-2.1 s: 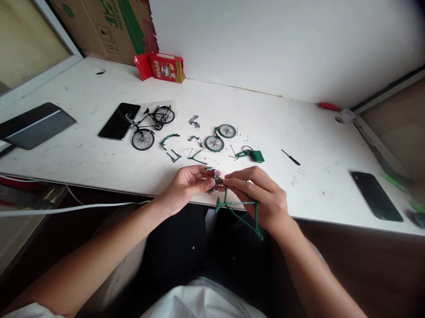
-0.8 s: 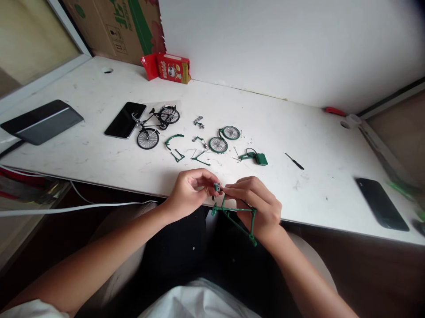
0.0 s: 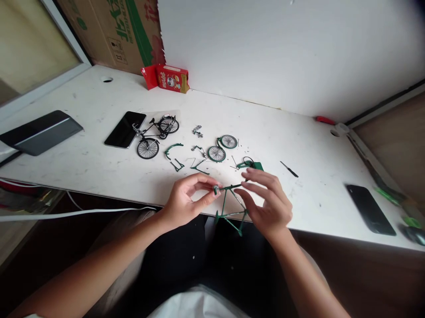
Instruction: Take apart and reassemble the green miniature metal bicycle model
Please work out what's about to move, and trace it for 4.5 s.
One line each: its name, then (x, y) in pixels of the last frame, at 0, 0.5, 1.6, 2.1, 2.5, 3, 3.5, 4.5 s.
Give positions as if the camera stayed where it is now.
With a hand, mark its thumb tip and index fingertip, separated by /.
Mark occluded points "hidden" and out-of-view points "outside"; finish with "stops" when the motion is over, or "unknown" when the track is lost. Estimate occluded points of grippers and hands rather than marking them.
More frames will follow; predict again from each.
green miniature bicycle frame: (231, 208) (243, 198) (244, 193) (229, 193) (231, 198) (230, 202) (229, 199) (220, 175)
silver miniature handlebar with green grips: (216, 190) (222, 199) (224, 189) (211, 182) (213, 187) (212, 188) (211, 187) (201, 173)
small silver bicycle fitting: (203, 153) (203, 153) (203, 153) (203, 153) (203, 153) (203, 153) (205, 153) (252, 166)
left hand: (220, 194)/(219, 186) (217, 200)/(232, 203) (213, 192)/(221, 183) (221, 189)/(223, 192) (222, 190)/(224, 197) (224, 195)/(223, 200) (223, 193)/(222, 197) (213, 177)/(213, 177)
right hand: (241, 191)/(243, 184) (232, 206)/(234, 196) (239, 197)/(238, 188) (228, 195)/(221, 186) (226, 198)/(221, 189) (253, 173)/(233, 166) (204, 153)/(202, 153) (251, 168)/(252, 156)

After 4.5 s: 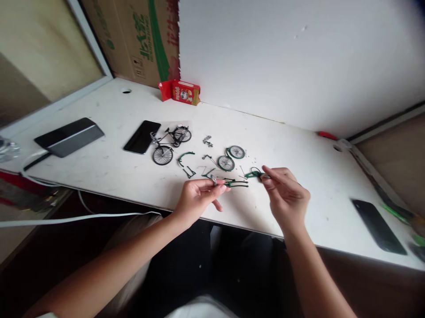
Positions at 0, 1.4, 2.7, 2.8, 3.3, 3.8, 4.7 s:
green miniature bicycle frame: (232, 184) (235, 191) (243, 197) (243, 197) (245, 201) (239, 199) (233, 191)
silver miniature handlebar with green grips: (214, 181) (218, 188) (226, 201) (226, 201) (225, 199) (223, 199) (220, 201)
small silver bicycle fitting: (262, 177) (243, 197) (243, 198) (243, 197) (242, 202) (240, 205) (239, 209)
left hand: (227, 186)/(225, 186) (230, 194)/(229, 193) (234, 194)/(237, 194) (233, 194)/(237, 194) (233, 195)/(236, 198) (240, 209)/(234, 205) (233, 208)/(236, 200)
right hand: (262, 179)/(263, 168) (242, 203)/(248, 198) (248, 202)/(264, 179) (249, 203)/(268, 177) (250, 207)/(268, 186) (247, 207)/(260, 190) (249, 208)/(263, 206)

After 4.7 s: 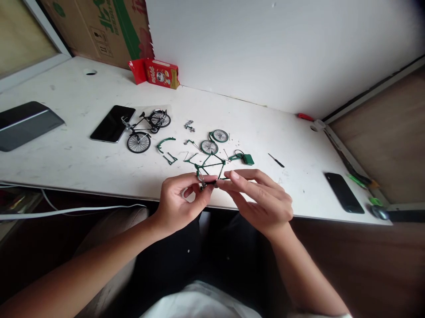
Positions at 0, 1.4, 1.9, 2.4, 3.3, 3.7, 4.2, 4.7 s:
green miniature bicycle frame: (212, 168) (222, 167) (219, 169) (212, 172) (206, 172) (212, 174) (217, 173) (215, 169)
silver miniature handlebar with green grips: (201, 181) (201, 187) (205, 177) (204, 169) (200, 172) (202, 173) (204, 171) (203, 167)
small silver bicycle fitting: (217, 184) (221, 189) (220, 184) (215, 177) hidden hidden (215, 174) (219, 170)
left hand: (214, 186)/(216, 179) (212, 199)/(221, 186) (209, 188)/(212, 175) (211, 175)/(214, 174) (208, 176)/(214, 182) (208, 182)/(206, 190) (211, 179)/(216, 173) (210, 173)/(213, 171)
right hand: (229, 184)/(235, 172) (230, 192)/(264, 163) (228, 188)/(254, 156) (219, 182)/(219, 176) (219, 183)/(209, 175) (220, 182)/(212, 174) (224, 179)/(217, 173) (224, 174)/(223, 171)

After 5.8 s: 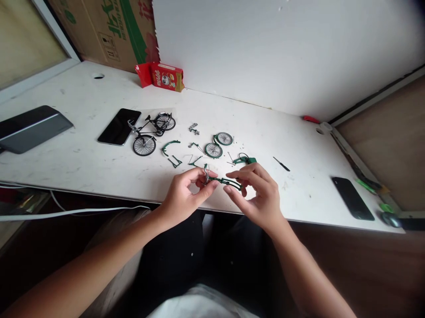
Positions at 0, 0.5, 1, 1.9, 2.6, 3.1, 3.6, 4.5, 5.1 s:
green miniature bicycle frame: (226, 182) (228, 180) (230, 178) (236, 169) stops
silver miniature handlebar with green grips: (207, 174) (211, 176) (214, 179) (210, 172) (211, 174) (211, 176) (221, 185) (227, 191) (228, 194)
small silver bicycle fitting: hidden hidden hidden hidden (257, 178) (239, 187) (224, 190) (224, 195) (223, 196)
left hand: (218, 182)/(216, 179) (219, 184)/(218, 182) (219, 189)/(220, 187) (217, 181)/(217, 176) (217, 179)/(216, 175) (219, 181)/(217, 178) (225, 190)/(226, 187) (220, 201)/(229, 189) (221, 200)/(234, 188)
right hand: (228, 185)/(228, 177) (233, 185)/(232, 185) (234, 189)/(232, 189) (244, 188)/(242, 184) (265, 181)/(254, 175) (237, 193)/(240, 185) (226, 194)/(226, 189) (232, 198)/(230, 198) (232, 198)/(232, 196)

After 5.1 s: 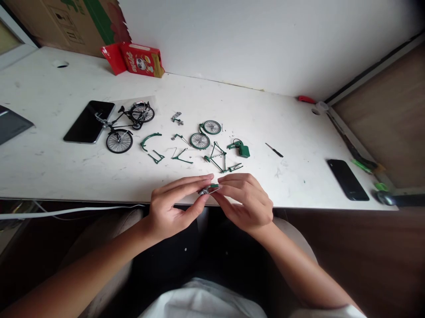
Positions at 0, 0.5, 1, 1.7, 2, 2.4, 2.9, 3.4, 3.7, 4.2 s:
green miniature bicycle frame: (219, 159) (219, 159) (223, 157) (224, 158) (223, 160) (224, 161) (229, 160) (224, 162) stops
silver miniature handlebar with green grips: (209, 189) (193, 169) (194, 167) (206, 168) (209, 169) (211, 170) (198, 171) (200, 172) (202, 172) (206, 169)
small silver bicycle fitting: (204, 192) (191, 172) hidden hidden hidden hidden hidden hidden hidden hidden
left hand: (204, 196)/(215, 181) (198, 177)/(197, 168) (190, 174)/(202, 166) (216, 170)/(217, 163) (219, 173)/(217, 166) (215, 172)/(215, 166) (211, 162)/(211, 160) (212, 161)/(210, 160) (215, 163)/(211, 162) (215, 166)/(211, 164)
right hand: (215, 192)/(210, 192) (239, 168)/(231, 164) (235, 169)/(229, 169) (232, 171)/(227, 171) (231, 172)/(229, 174) (229, 175)/(226, 177) (233, 168)/(231, 169) (228, 172)/(225, 167) (224, 176)/(222, 169) (223, 178)/(220, 173)

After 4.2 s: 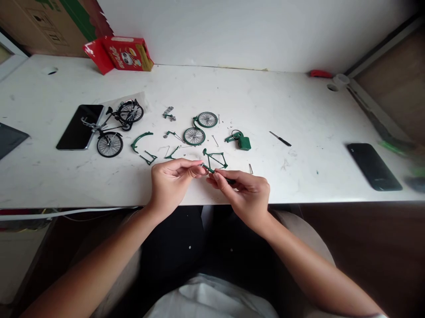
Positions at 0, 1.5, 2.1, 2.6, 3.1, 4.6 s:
green miniature bicycle frame: (216, 163) (215, 164) (217, 164) (218, 156) (219, 153) (216, 179)
silver miniature handlebar with green grips: (197, 169) (196, 169) (198, 169) (200, 168) (199, 169) (198, 178)
left hand: (206, 165)/(203, 162) (204, 164)/(201, 162) (205, 165)/(203, 162) (206, 165)/(203, 161) (206, 166)/(207, 160) (215, 178)/(219, 180)
right hand: (217, 177)/(213, 171) (214, 179)/(211, 176) (214, 181)/(211, 176) (214, 179)/(212, 173) (212, 173)/(213, 176) (218, 173)/(220, 164)

